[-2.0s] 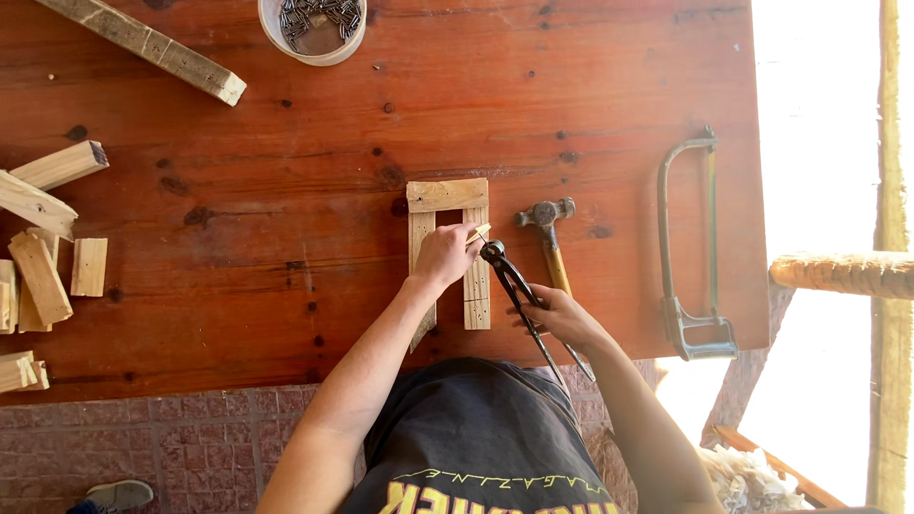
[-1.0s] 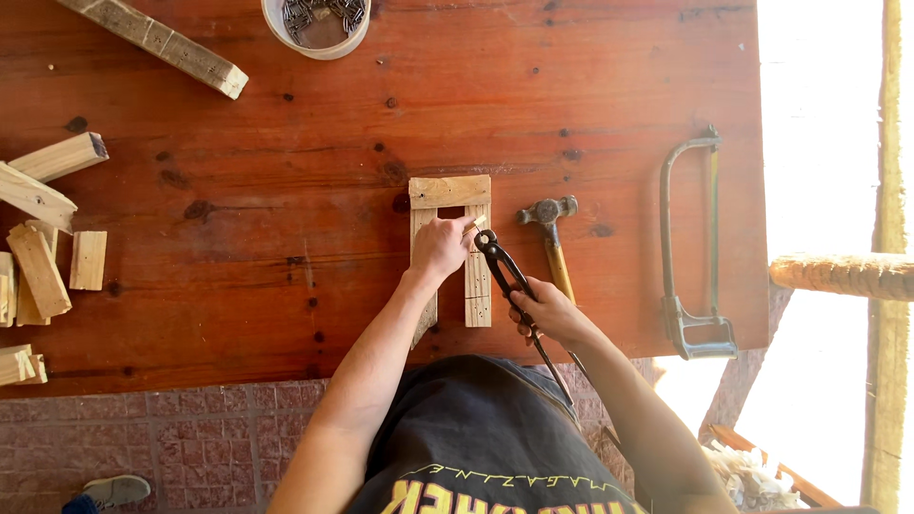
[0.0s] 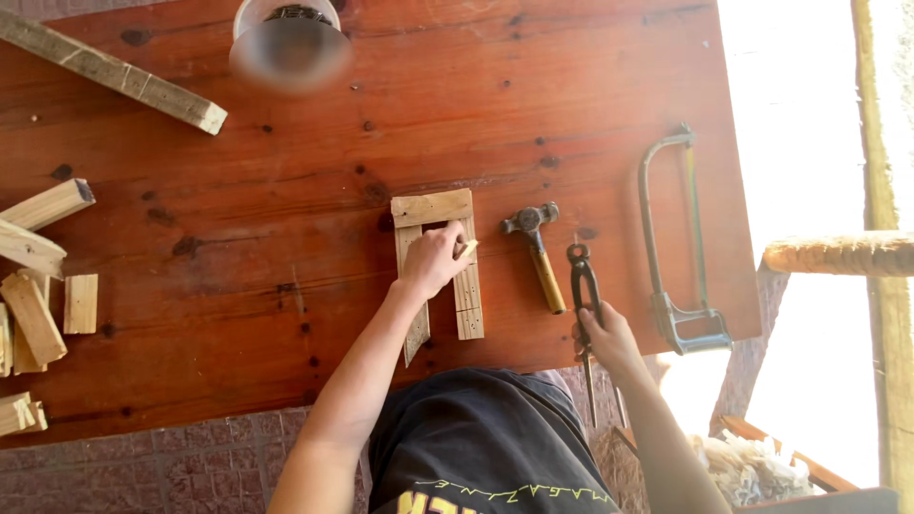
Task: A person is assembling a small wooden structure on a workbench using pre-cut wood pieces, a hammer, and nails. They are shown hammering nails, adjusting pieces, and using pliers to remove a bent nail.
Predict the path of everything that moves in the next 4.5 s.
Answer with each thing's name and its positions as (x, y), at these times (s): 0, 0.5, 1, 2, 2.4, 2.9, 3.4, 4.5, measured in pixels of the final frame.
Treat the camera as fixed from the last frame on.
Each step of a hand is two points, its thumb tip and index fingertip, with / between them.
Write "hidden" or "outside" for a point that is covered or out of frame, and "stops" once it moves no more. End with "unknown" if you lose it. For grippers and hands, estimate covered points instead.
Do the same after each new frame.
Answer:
black metal pincers: (587, 311) (596, 320) (586, 325) (620, 251) stops
short wood slat with dark knot: (460, 250) (448, 239) (444, 241) (444, 241) (441, 243) (433, 242) (436, 239) (440, 236)
left hand: (468, 260)/(458, 242) (454, 233)/(456, 223) (556, 233)/(563, 242) (432, 277)/(399, 254) (432, 280)/(399, 248) (429, 267)/(393, 234) (423, 256)/(399, 233) (433, 252)/(411, 237)
right hand: (581, 311)/(577, 309) (588, 314)/(583, 313) (580, 324)/(573, 314) (606, 258)/(627, 238) (467, 255)/(463, 220) (456, 257)/(467, 242) (452, 254)/(472, 244) (458, 249)/(476, 229)

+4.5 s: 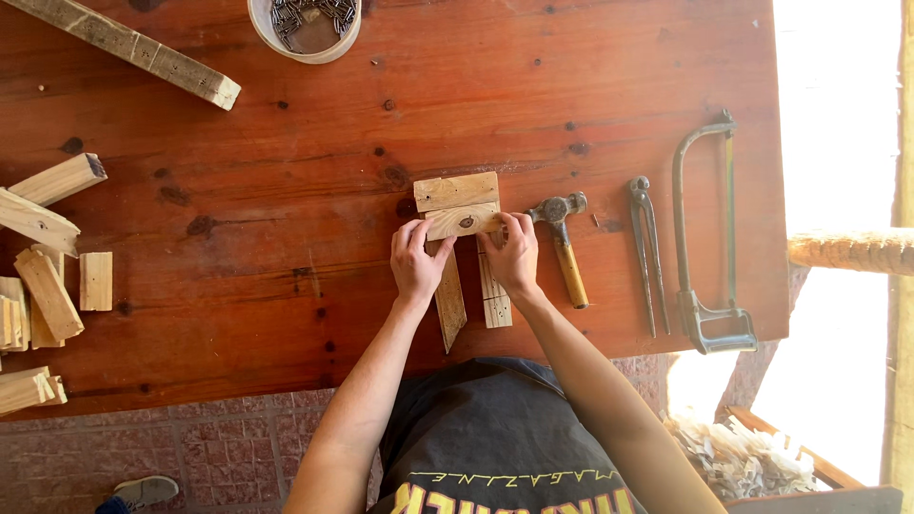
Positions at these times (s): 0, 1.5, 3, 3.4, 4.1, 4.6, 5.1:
small metal nail: (596, 218) (502, 223) (498, 221) stops
left hand: (455, 237)/(433, 221) (485, 235)/(485, 220) (491, 215)/(496, 215) (493, 215)/(500, 215) (492, 219)/(495, 216) stops
right hand: (481, 235)/(500, 215) (503, 227)/(504, 220) (498, 227)/(499, 220) (493, 223)/(494, 217) (497, 223)/(495, 216) (499, 219)/(499, 211) (502, 211)/(506, 212)

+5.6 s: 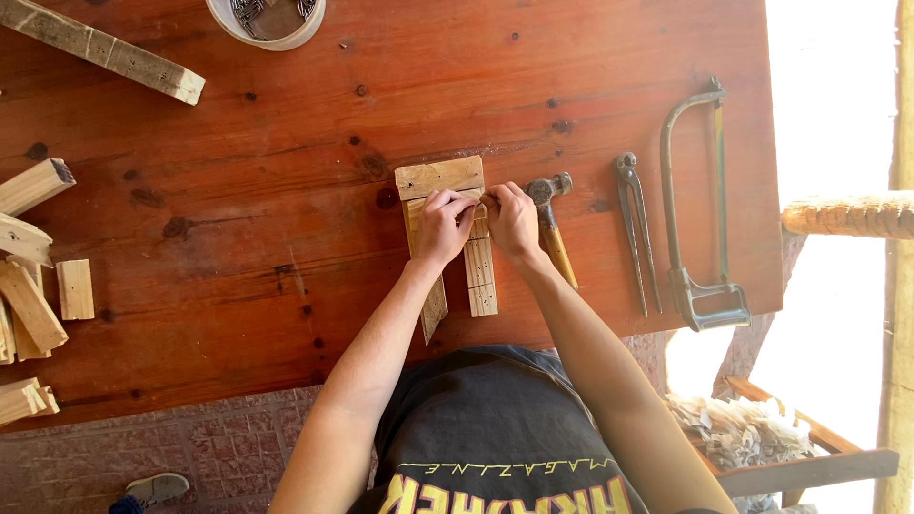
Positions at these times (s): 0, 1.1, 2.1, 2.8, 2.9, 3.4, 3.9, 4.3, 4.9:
ball-peen hammer: (551, 227) (552, 224) (509, 241) stops
right hand: (482, 196)/(487, 198) (548, 241)/(557, 241) (505, 267)/(508, 275) stops

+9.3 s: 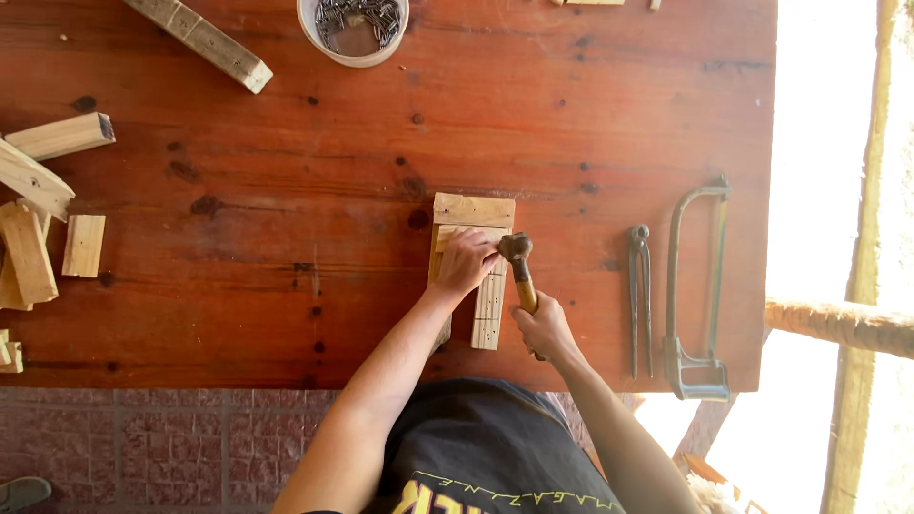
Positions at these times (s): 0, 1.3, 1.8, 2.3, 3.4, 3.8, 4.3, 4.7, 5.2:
ball-peen hammer: (523, 280) (515, 284) (523, 276) (531, 277) (589, 322) (584, 325) (579, 316) (569, 313) (556, 303)
left hand: (499, 253)/(498, 257) (511, 295)/(477, 241) (510, 297)/(476, 242) (511, 297)/(477, 241) (512, 305)/(475, 270) (503, 307)/(474, 277) (506, 272)/(489, 250) (502, 257)/(490, 242) (493, 268)/(490, 246)
right hand: (523, 314)/(519, 316) (513, 310)/(514, 319) (515, 309)/(514, 318) (515, 308)/(516, 315) (577, 343)/(580, 355) (574, 346)/(580, 353) (570, 339)/(580, 348) (563, 336)/(573, 348) (542, 334)/(547, 343)

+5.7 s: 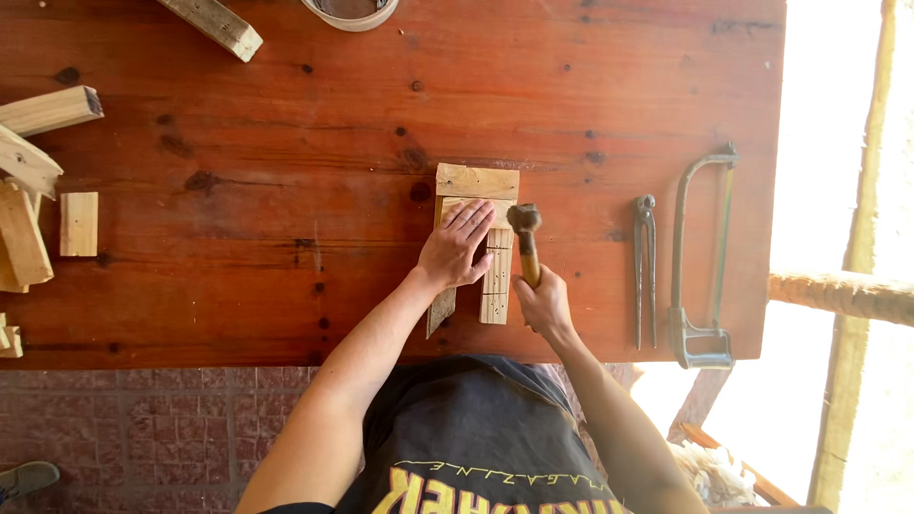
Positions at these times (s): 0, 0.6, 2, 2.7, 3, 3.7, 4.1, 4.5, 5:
ball-peen hammer: (528, 254) (531, 257) (521, 245) (538, 246) (512, 252) (589, 314) (615, 295) (604, 281) (590, 242)
short wood slat with dark knot: (477, 213) (477, 211) (472, 209) (472, 208) (468, 207) (496, 211) (512, 204) (495, 210) (480, 210)
left hand: (492, 257)/(496, 216) (482, 257)/(491, 217) (481, 260)/(491, 217) (480, 258)/(491, 215) (479, 261)/(489, 216) (526, 240)/(520, 216) (517, 222)/(531, 202) (505, 220)/(528, 199) (571, 268)/(582, 247)
right hand: (521, 279)/(524, 289) (518, 279)/(517, 288) (512, 280)/(512, 286) (515, 276)/(518, 283) (499, 282)/(499, 290) (567, 333)/(569, 344) (604, 324)/(606, 332) (602, 308)/(604, 310) (580, 268)/(598, 254)

